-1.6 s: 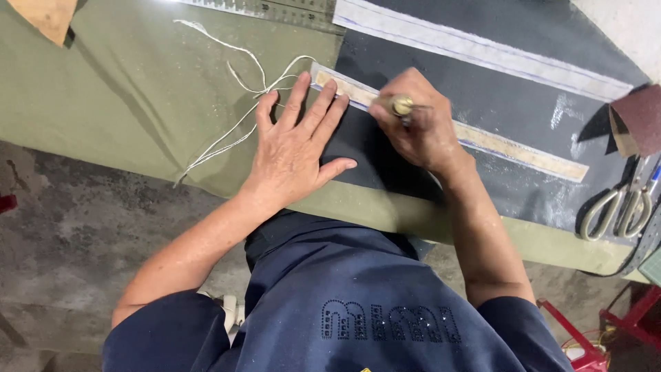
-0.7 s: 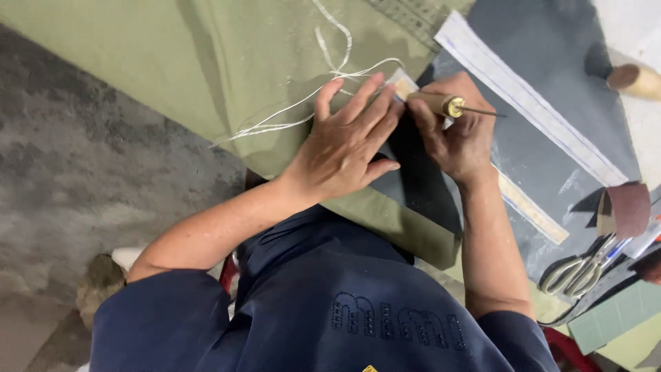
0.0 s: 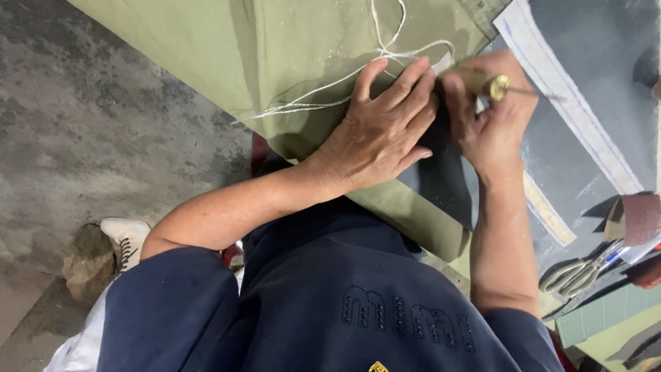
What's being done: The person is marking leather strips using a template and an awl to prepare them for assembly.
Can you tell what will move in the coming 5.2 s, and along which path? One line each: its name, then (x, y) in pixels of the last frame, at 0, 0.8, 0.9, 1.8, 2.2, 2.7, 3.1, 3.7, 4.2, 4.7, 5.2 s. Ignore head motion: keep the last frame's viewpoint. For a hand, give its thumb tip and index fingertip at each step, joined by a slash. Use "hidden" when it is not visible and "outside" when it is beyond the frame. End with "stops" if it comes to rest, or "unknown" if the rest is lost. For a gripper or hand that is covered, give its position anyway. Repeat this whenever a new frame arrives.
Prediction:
wooden-handled awl: (497, 87) (528, 114) (513, 110) (508, 115) (514, 123) (533, 152) (511, 142) (537, 179) (563, 191) (541, 183) (574, 194)
left hand: (428, 150)/(432, 94) (426, 151)/(449, 98) (426, 151)/(449, 99) (425, 149)/(440, 102) (427, 150)/(439, 104) (432, 150)/(443, 105) (432, 150)/(443, 104) (437, 152)/(442, 110) (442, 153)/(451, 107) (477, 172)/(510, 149) (499, 156)/(528, 153)
right hand: (451, 68)/(451, 84) (483, 104)/(481, 102) (471, 94)/(475, 90) (468, 96)/(470, 96) (473, 103)/(478, 100) (501, 128)/(501, 176) (485, 126)/(480, 129) (515, 160)/(503, 161) (534, 174)/(520, 178) (519, 166)/(524, 163) (561, 184)/(554, 193)

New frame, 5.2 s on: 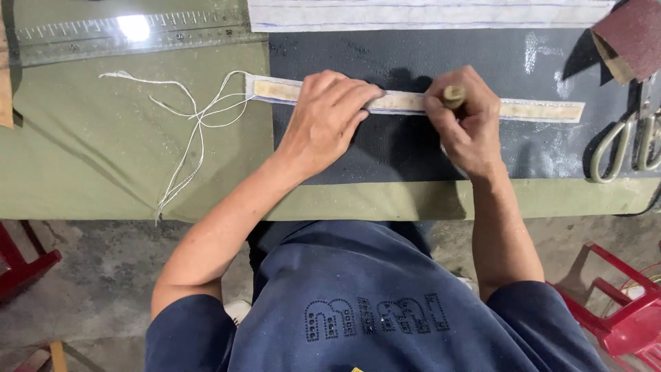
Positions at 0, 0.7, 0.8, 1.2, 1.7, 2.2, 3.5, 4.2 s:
wooden-handled awl: (452, 95) (410, 121) (418, 112) (454, 89) (382, 105) (460, 106) (423, 98) (488, 103)
left hand: (365, 110)/(376, 93) (360, 110)/(379, 82) (363, 107)/(380, 93) (363, 147)/(365, 118) (361, 147)/(355, 124) (351, 143)/(349, 127) (362, 145)/(363, 103) (383, 134)/(397, 102)
right hand: (433, 95)/(434, 107) (399, 105)/(396, 102) (399, 108)/(401, 98) (409, 90)/(409, 102) (352, 90)/(369, 96) (413, 93)/(428, 92) (426, 64)/(405, 109) (498, 73)/(467, 117)

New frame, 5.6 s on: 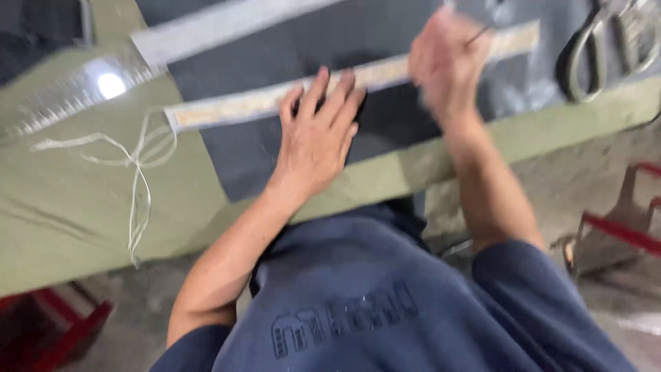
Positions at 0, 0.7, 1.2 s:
wooden-handled awl: (456, 48) (510, 40) (580, 19)
right hand: (445, 13)/(435, 68) (506, 6)/(486, 61) outside/(544, 50)

